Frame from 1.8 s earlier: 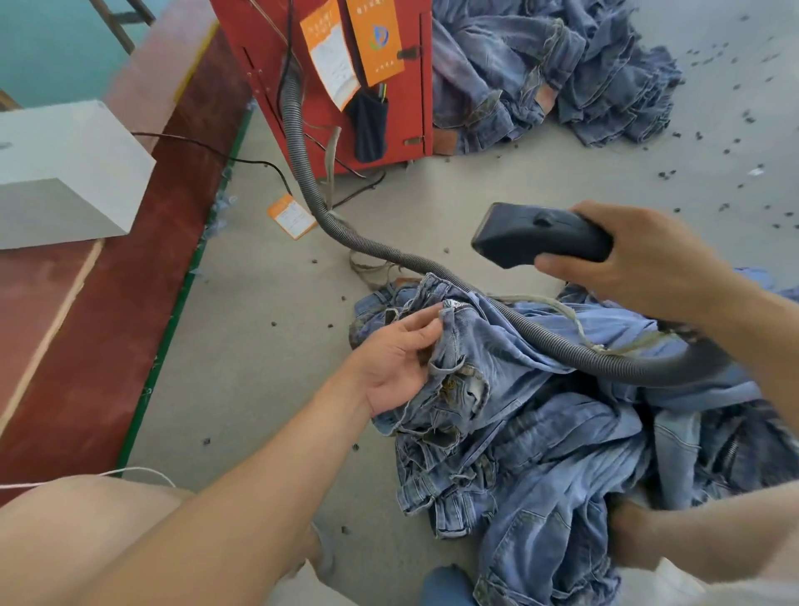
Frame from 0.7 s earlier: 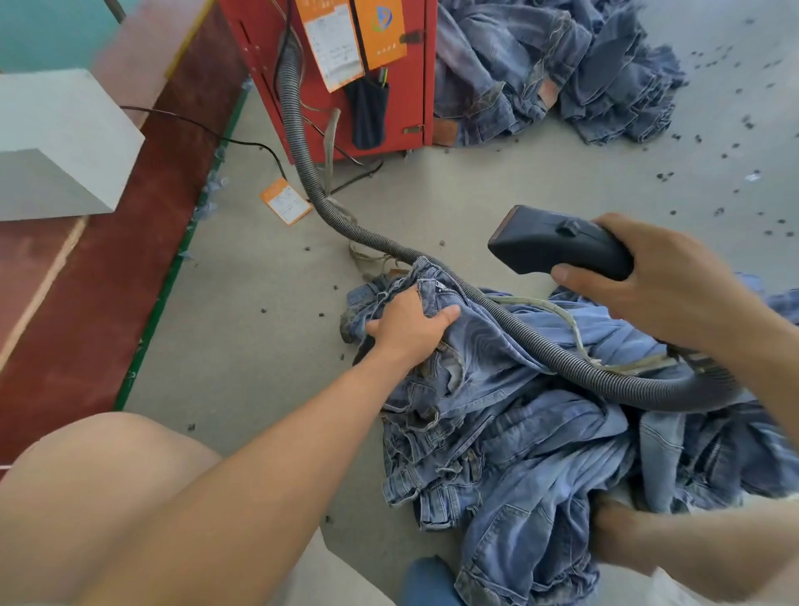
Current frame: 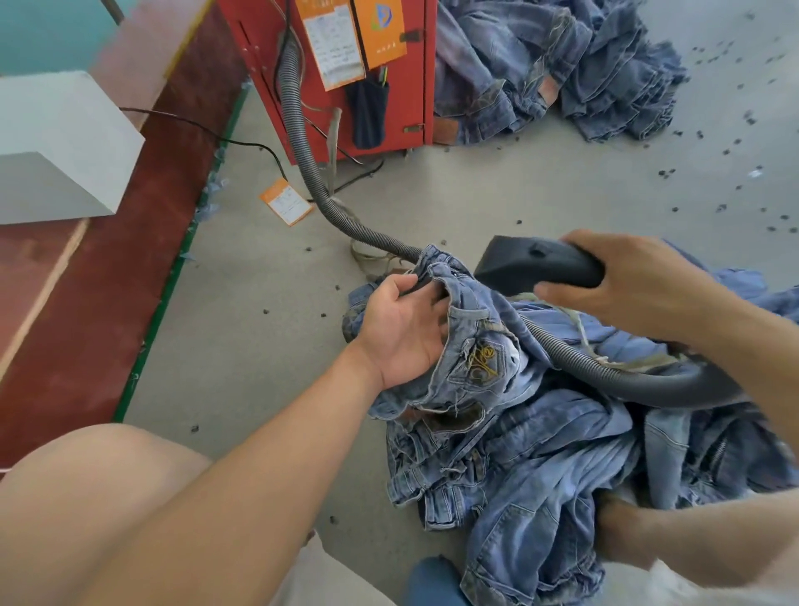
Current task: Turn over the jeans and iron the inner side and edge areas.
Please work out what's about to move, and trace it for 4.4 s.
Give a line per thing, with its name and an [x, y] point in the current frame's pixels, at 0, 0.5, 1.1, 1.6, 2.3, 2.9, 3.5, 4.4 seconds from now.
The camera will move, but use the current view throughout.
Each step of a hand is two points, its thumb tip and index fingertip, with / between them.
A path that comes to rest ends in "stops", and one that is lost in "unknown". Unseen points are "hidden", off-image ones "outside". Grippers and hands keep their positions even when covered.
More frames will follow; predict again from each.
black handheld nozzle on a grey hose: [539, 264] [599, 201] [532, 248] [538, 238] [577, 200] [568, 251] [575, 254] [570, 303]
blue jeans with camouflage pocket flaps: [481, 350] [494, 357] [498, 358] [505, 361] [511, 330] [517, 343] [510, 337] [499, 343]
left hand: [426, 281]/[468, 288] [483, 326]/[488, 309] [517, 326]/[497, 303] [531, 314]/[508, 288] [500, 321]/[502, 339] [526, 327]/[533, 313] [505, 328]/[508, 286] [477, 290]/[493, 275]
right hand: [538, 290]/[555, 280] [579, 223]/[610, 209] [539, 290]/[550, 263] [517, 280]/[547, 262] [551, 246]/[562, 226] [558, 280]/[575, 260] [566, 270]/[574, 278] [572, 331]/[593, 327]

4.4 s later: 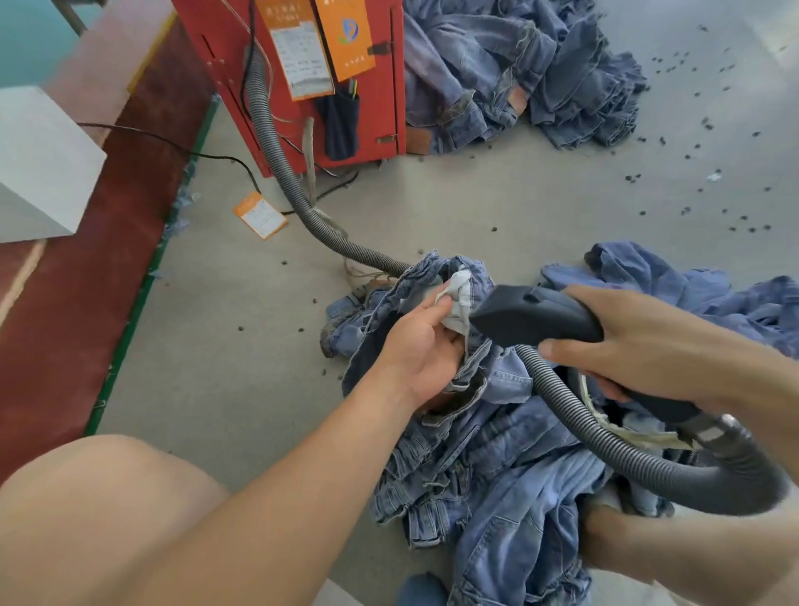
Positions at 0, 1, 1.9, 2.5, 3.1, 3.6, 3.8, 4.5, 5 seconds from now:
black handheld nozzle on a grey hose: [539, 316] [547, 272] [541, 261] [533, 254] [481, 364] [494, 311] [469, 298] [481, 307] [477, 324]
blue jeans with camouflage pocket flaps: [474, 356] [477, 347] [476, 374] [450, 373] [423, 362] [444, 369] [449, 374] [440, 371] [438, 373]
left hand: [451, 302]/[465, 288] [454, 316]/[474, 300] [468, 354]/[492, 333] [403, 323]/[384, 335] [371, 300]/[444, 328] [372, 295]/[448, 321] [386, 305]/[458, 332] [373, 304]/[445, 329] [391, 307]/[439, 321]
right hand: [542, 344]/[562, 340] [537, 296]/[553, 292] [533, 285]/[539, 281] [523, 276]/[538, 272] [487, 388]/[493, 367] [487, 332]/[503, 332] [459, 317]/[472, 315] [481, 330]/[493, 326] [484, 350]/[490, 335]

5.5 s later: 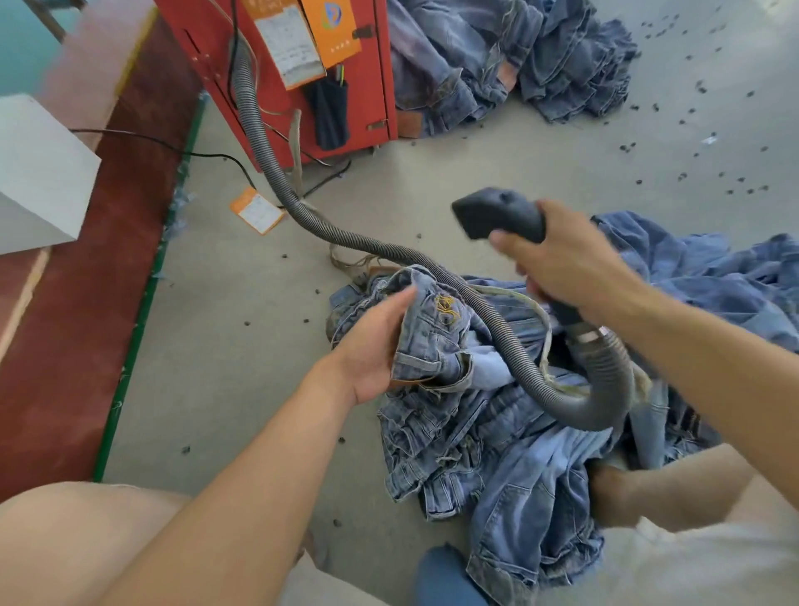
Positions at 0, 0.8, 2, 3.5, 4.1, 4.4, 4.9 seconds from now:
black handheld nozzle on a grey hose: [507, 216] [451, 260] [519, 302] [527, 303] [500, 303] [528, 263] [528, 270]
blue jeans with camouflage pocket flaps: [449, 337] [441, 334] [444, 330] [464, 332] [459, 336] [473, 329] [475, 328]
left hand: [421, 292]/[453, 313] [382, 301]/[429, 303] [380, 302]/[402, 305] [442, 319]/[449, 336] [434, 317]/[444, 327] [434, 313]/[450, 324] [431, 309]/[454, 322]
right hand: [492, 233]/[510, 230] [451, 285]/[462, 255] [530, 294]/[519, 286] [540, 303]/[527, 283] [511, 304]/[503, 288] [538, 275]/[529, 247] [544, 281]/[529, 254]

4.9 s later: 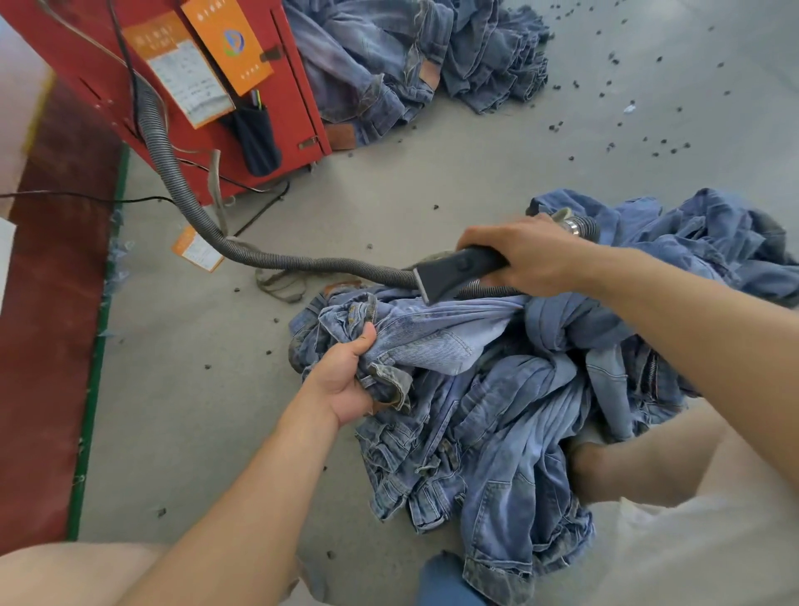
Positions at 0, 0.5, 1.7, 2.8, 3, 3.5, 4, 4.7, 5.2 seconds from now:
black handheld nozzle on a grey hose: [462, 270] [459, 285] [431, 224] [430, 257] [430, 232] [433, 314] [420, 303] [425, 255] [416, 280]
blue jeans with camouflage pocket flaps: [424, 335] [424, 339] [417, 340] [418, 340] [402, 315] [374, 328] [375, 333] [394, 329] [390, 339]
left hand: [377, 325]/[404, 332] [378, 326]/[408, 334] [387, 390]/[334, 350] [368, 351]/[357, 364] [328, 312]/[328, 311] [334, 305]/[343, 302] [345, 304]/[354, 305] [342, 308]/[360, 309] [345, 303]/[351, 313]
right hand: [479, 278]/[459, 254] [479, 286]/[460, 270] [438, 252]/[437, 207] [438, 284]/[428, 239] [438, 257]/[439, 214] [438, 329]/[451, 303] [422, 318]/[435, 301] [419, 269]/[438, 265] [416, 294]/[434, 283]

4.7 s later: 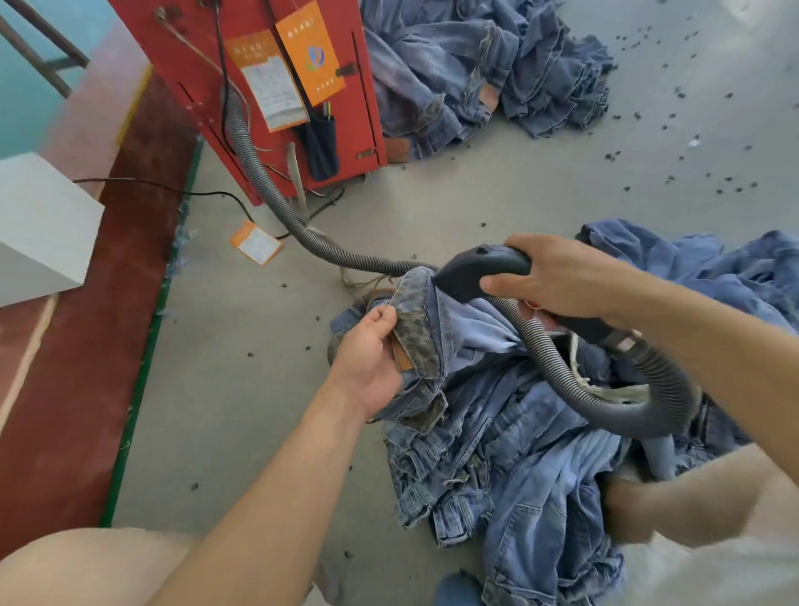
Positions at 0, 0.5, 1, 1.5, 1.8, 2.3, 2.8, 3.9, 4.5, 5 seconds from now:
black handheld nozzle on a grey hose: [487, 269] [477, 291] [475, 275] [494, 258] [481, 273] [487, 266] [482, 277] [498, 259] [487, 322] [486, 311]
blue jeans with camouflage pocket flaps: [443, 337] [440, 346] [447, 341] [453, 338] [450, 340] [455, 337] [446, 341] [446, 342] [418, 343] [419, 350]
left hand: [396, 311]/[413, 314] [399, 307]/[406, 317] [405, 313]/[422, 315] [405, 321]/[418, 326] [402, 321]/[419, 322] [403, 318]/[424, 317] [398, 313]/[410, 320] [409, 315]/[422, 321] [382, 312]/[400, 307] [379, 318]/[404, 313]
right hand: [480, 280]/[498, 279] [475, 304]/[493, 296] [469, 286]/[485, 284] [485, 263]/[492, 265] [476, 282]/[486, 282] [478, 272]/[496, 275] [479, 291]/[495, 281] [491, 268]/[498, 268] [490, 340]/[498, 318] [489, 330]/[497, 309]

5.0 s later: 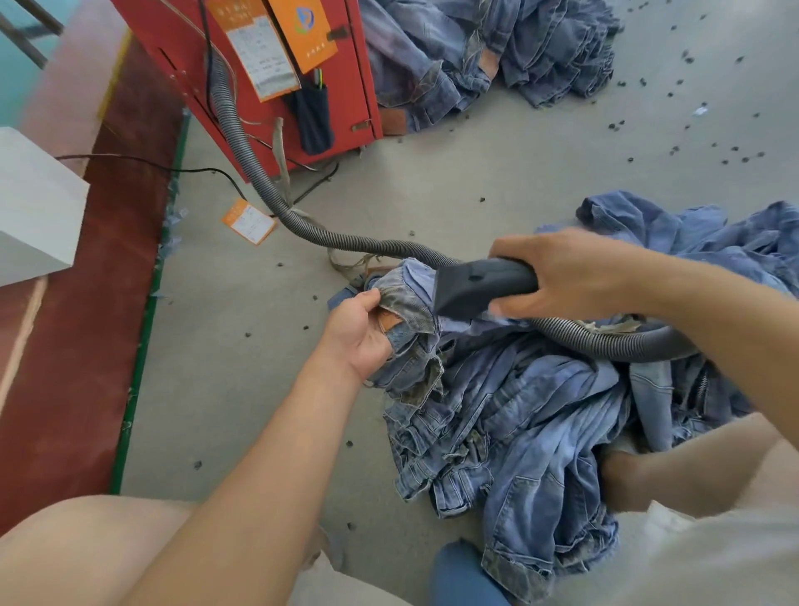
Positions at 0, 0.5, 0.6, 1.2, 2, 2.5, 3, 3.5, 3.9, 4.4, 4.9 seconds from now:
black handheld nozzle on a grey hose: [487, 285] [502, 217] [502, 223] [511, 233] [497, 219] [506, 232] [500, 282] [496, 300] [501, 264] [490, 274] [492, 254]
blue jeans with camouflage pocket flaps: [418, 327] [431, 321] [433, 327] [437, 319] [419, 322] [424, 324] [421, 314] [423, 326] [438, 324] stops
left hand: [377, 295]/[402, 289] [397, 292]/[407, 277] [408, 290]/[417, 278] [427, 299]/[435, 291] [382, 299]/[411, 303] [394, 318]/[399, 306] [376, 275]/[408, 297] [404, 349]/[412, 320] [418, 327]/[424, 303] [415, 324]/[426, 305] [402, 310]/[408, 292]
right hand: [490, 305]/[499, 283] [444, 266]/[460, 224] [436, 285]/[465, 250] [493, 276]/[491, 256] [492, 240]/[508, 228] [514, 260]/[511, 221] [521, 283]/[499, 257] [519, 301]/[494, 277] [525, 275]/[504, 244] [519, 281]/[494, 252] [515, 268]/[496, 238]

